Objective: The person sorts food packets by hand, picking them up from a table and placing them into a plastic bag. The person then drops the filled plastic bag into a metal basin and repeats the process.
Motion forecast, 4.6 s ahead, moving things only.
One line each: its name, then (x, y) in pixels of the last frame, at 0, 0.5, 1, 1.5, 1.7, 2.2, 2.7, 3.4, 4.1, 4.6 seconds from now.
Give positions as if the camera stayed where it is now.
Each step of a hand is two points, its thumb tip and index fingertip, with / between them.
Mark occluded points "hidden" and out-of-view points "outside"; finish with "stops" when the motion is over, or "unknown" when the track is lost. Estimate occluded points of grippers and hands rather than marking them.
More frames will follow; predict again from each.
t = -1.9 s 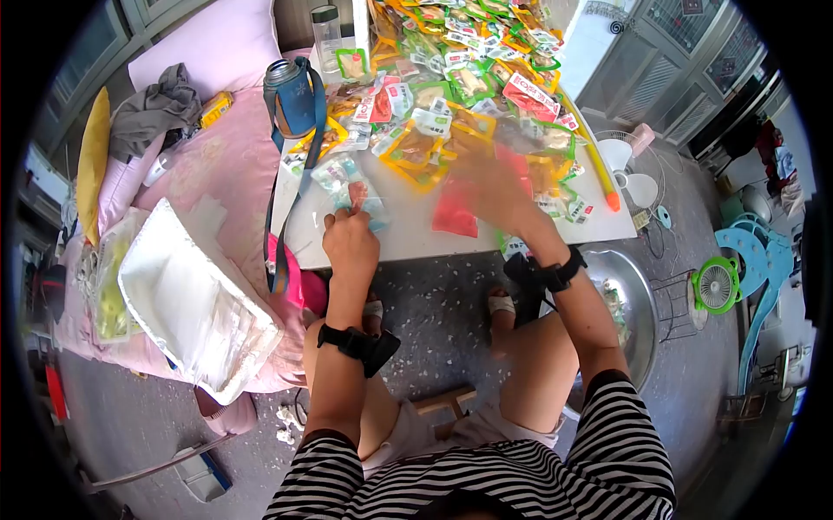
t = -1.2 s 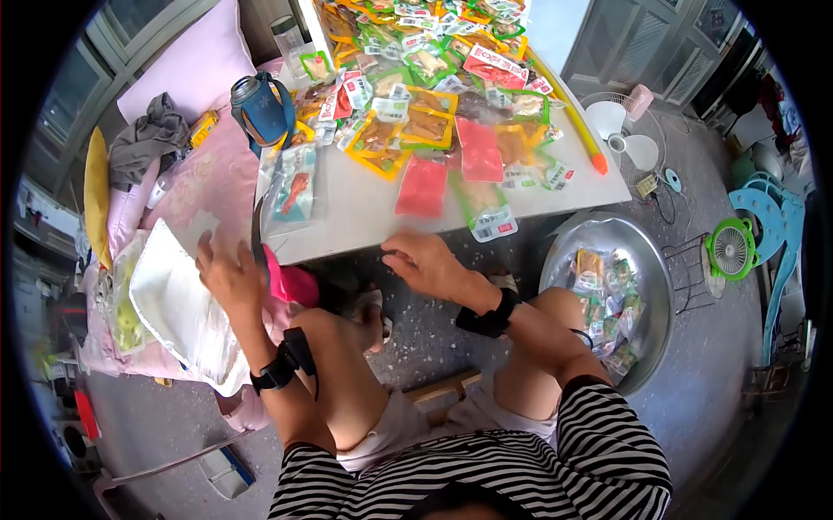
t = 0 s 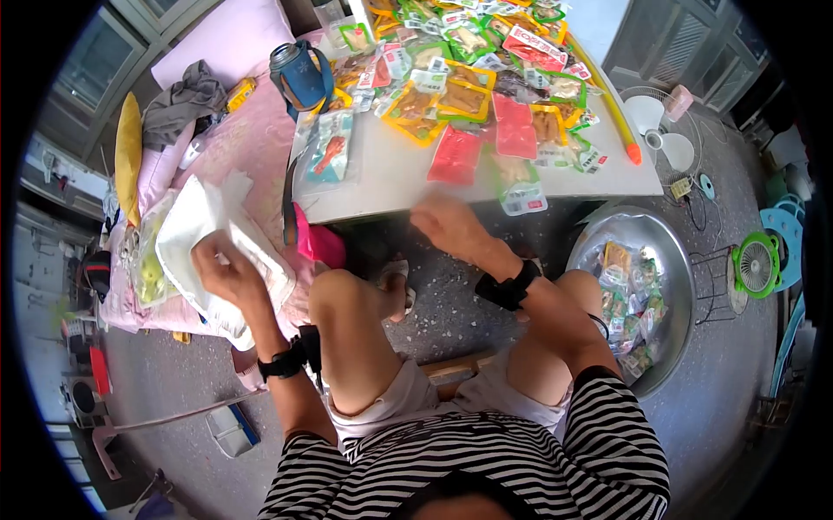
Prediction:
clear plastic bag: (237, 234) (385, 150) (378, 155) (392, 168) (381, 171) (377, 167) (389, 164) (394, 177) (402, 175) (394, 161)
green-edged food packet: (517, 181) (517, 181) (517, 181) (517, 181) (517, 181) (517, 181) (503, 172) (485, 186) (402, 171) (392, 156)
left hand: (219, 233)/(219, 234) (403, 189)/(403, 188) (393, 198)/(392, 195) (392, 193)/(397, 199) (365, 178)/(362, 178) (381, 193)/(385, 183) (405, 198)/(404, 193) (414, 203)/(409, 196) (424, 202)/(427, 180) (411, 203)/(416, 178)
right hand: (415, 220)/(419, 216) (431, 175)/(423, 182) (422, 173)/(417, 179) (414, 190)/(412, 198) (417, 196)/(417, 203) (443, 212)/(452, 174) (509, 208)/(507, 166) (513, 178)/(506, 175) (431, 190)/(422, 182) (431, 178)/(421, 171)

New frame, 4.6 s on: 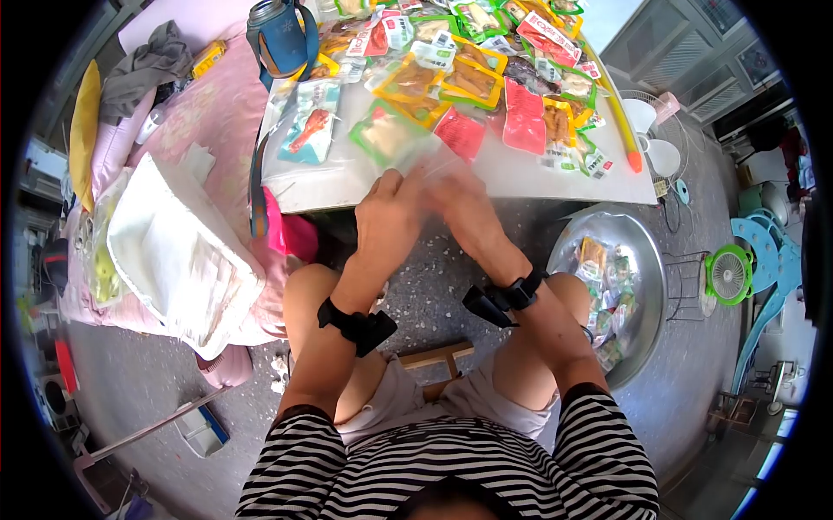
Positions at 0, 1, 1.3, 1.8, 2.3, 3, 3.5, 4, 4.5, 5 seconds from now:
clear plastic bag: (397, 146) (412, 151) (415, 151) (399, 151) (393, 155) (403, 165) (398, 159) stops
green-edged food packet: (590, 157) (609, 159) (584, 155) (456, 182) (391, 163) (389, 167) hidden hidden hidden hidden
left hand: (412, 198)/(422, 169) (423, 207)/(428, 182) (421, 203)/(427, 186) (422, 201)/(429, 181) (417, 201)/(425, 181) (418, 196)/(425, 181) (396, 193)/(408, 171) stops
right hand: (440, 170)/(429, 161) (625, 164)/(623, 168) (618, 167)/(610, 160) (481, 179)/(472, 174) (432, 187)/(429, 199) (466, 188)/(451, 194) (615, 139)/(609, 133) (581, 126)/(574, 130) (590, 103)/(584, 99) (595, 98)/(591, 99)

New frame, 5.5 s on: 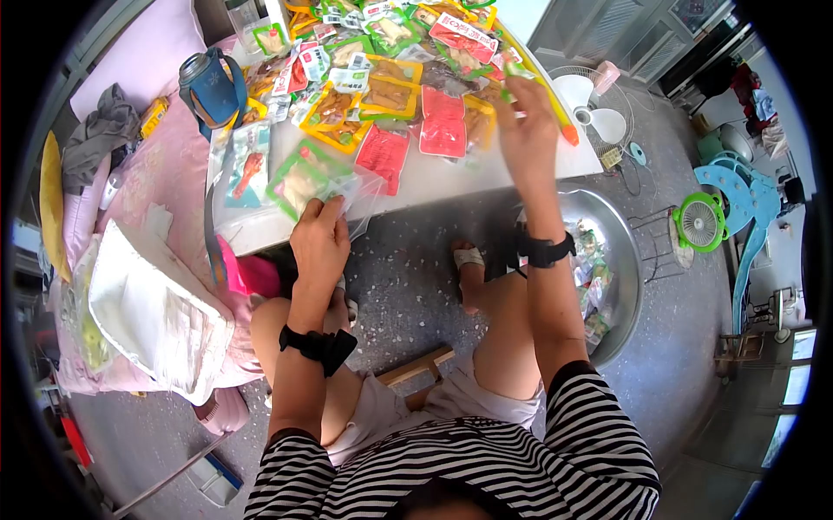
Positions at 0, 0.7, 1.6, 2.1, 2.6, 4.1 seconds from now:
clear plastic bag: (323, 187) (314, 187) (304, 192) (301, 192) (294, 192) (470, 160)
green-edged food packet: (501, 91) (413, 163) (410, 213) (317, 190) (300, 189) hidden
left hand: (338, 218)/(340, 199) (348, 222)/(345, 204) (350, 219)/(351, 203) (345, 224)/(346, 204) (350, 222)/(345, 206) (379, 243)/(354, 206)
right hand: (499, 101)/(507, 81) (431, 155)/(449, 138) (433, 192)/(422, 185) (361, 198)/(353, 202) (355, 209)/(347, 214) (485, 146)/(476, 169)

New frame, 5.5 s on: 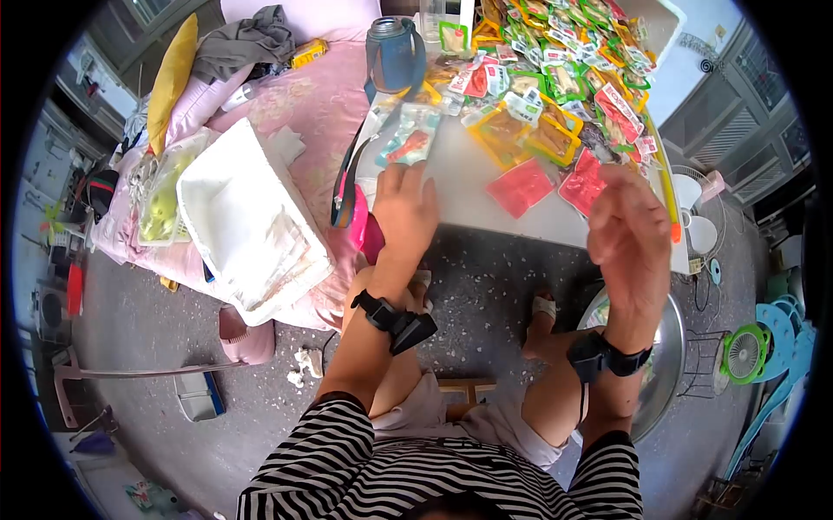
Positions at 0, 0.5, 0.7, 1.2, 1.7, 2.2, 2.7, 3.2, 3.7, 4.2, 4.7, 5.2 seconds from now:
clear plastic bag: hidden hidden hidden (267, 247) (451, 148) (483, 192) (482, 191) (458, 159) (460, 163) (477, 177) (486, 182) (487, 191)
red food packet: (521, 187) (521, 187) (521, 187) (521, 187) (521, 187) (521, 187) (521, 187) (521, 185) (542, 221) (545, 223) (533, 243) (493, 206)
left hand: (426, 182)/(423, 163) (400, 179)/(402, 170) (278, 194)/(273, 181) (240, 249)/(238, 247) (465, 174)/(461, 175) (488, 213)/(484, 206) (500, 227)/(492, 228) (464, 191)/(459, 187) (479, 206)/(482, 196) (490, 215)/(490, 203) (492, 216)/(498, 205) (504, 221)/(516, 207)
right hand: (636, 185)/(602, 167) (522, 203)/(512, 202) (526, 205)/(516, 204) (537, 213)/(527, 215) (534, 202)/(518, 207) (511, 205)/(503, 212) (513, 201)/(511, 213) (518, 191)/(530, 185) (550, 223)/(569, 227) (560, 231)/(573, 241) (555, 238)/(567, 241) (528, 228)/(521, 224)

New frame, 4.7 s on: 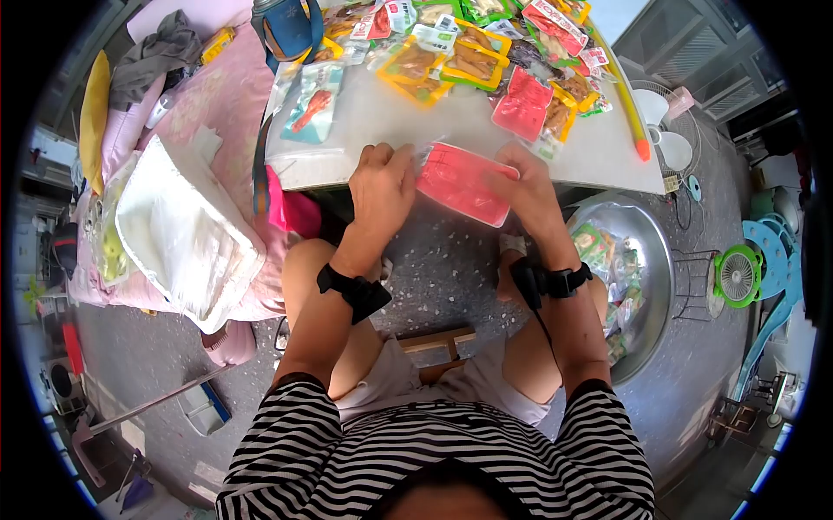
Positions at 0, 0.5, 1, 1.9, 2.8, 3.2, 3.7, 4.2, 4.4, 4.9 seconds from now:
clear plastic bag: (391, 127) (391, 138) (399, 127) (400, 134) (378, 131) (374, 136) (362, 140) (359, 130) stops
red food packet: (466, 183) (411, 151) (397, 128) (399, 141) (382, 129) (366, 139) (350, 146) (342, 141) stops
red food packet: (523, 104) (523, 104) (523, 104) (548, 101) (460, 165) (382, 135) (368, 135) (373, 129) stops
left hand: (406, 163)/(411, 150) (419, 166)/(429, 147) (414, 170)/(420, 152) (427, 177)/(430, 163) (407, 167)/(410, 151) (409, 167)/(412, 152) (406, 160)/(409, 155) (409, 165)/(402, 140) (409, 171)/(401, 144) (404, 165)/(402, 147)
right hand: (485, 174)/(500, 175) (451, 169)/(445, 164) (449, 147)/(438, 144) (554, 114)/(550, 113) (484, 155)/(474, 154) (418, 166)/(409, 162) (416, 159)/(412, 169) (532, 106)/(519, 109) (588, 68)/(580, 71) (573, 53)/(578, 44)

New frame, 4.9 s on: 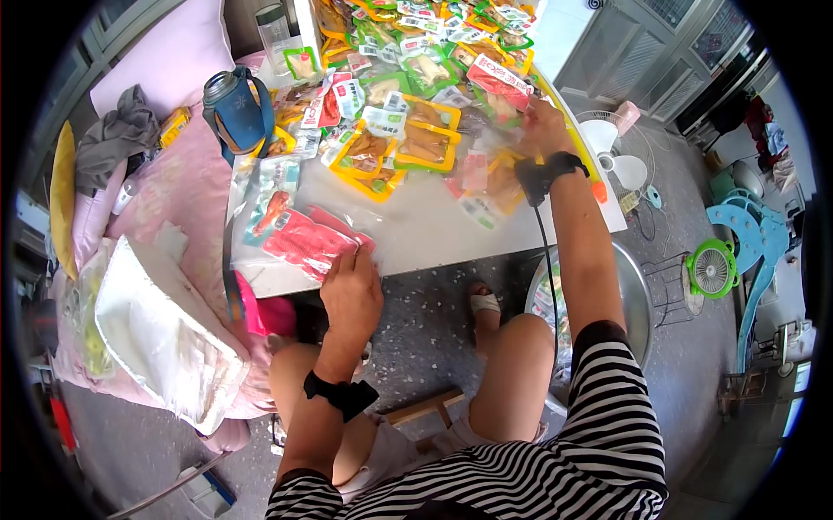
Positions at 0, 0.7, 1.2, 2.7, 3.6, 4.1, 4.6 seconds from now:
clear plastic bag: (316, 234) (316, 238) (315, 239) (302, 248) (313, 240) (356, 240) (425, 271)
red food packet: (307, 243) (306, 247) (304, 247) (283, 253) (298, 250) (339, 249) hidden
red food packet with white label: (500, 83) (540, 193) (470, 235) (357, 245) (327, 231) (366, 230) hidden
left hand: (370, 267)/(366, 249) (371, 268)/(365, 250) (372, 269)/(365, 255) (363, 274)/(365, 254) (382, 286)/(366, 254) (381, 287)/(391, 267) (430, 320)/(423, 299)
right hand: (521, 112)/(526, 100) (553, 196)/(558, 186) (475, 220)/(498, 195) (382, 253)/(372, 247) (409, 226)/(412, 206) (446, 213)/(435, 224) (437, 257)/(431, 272)

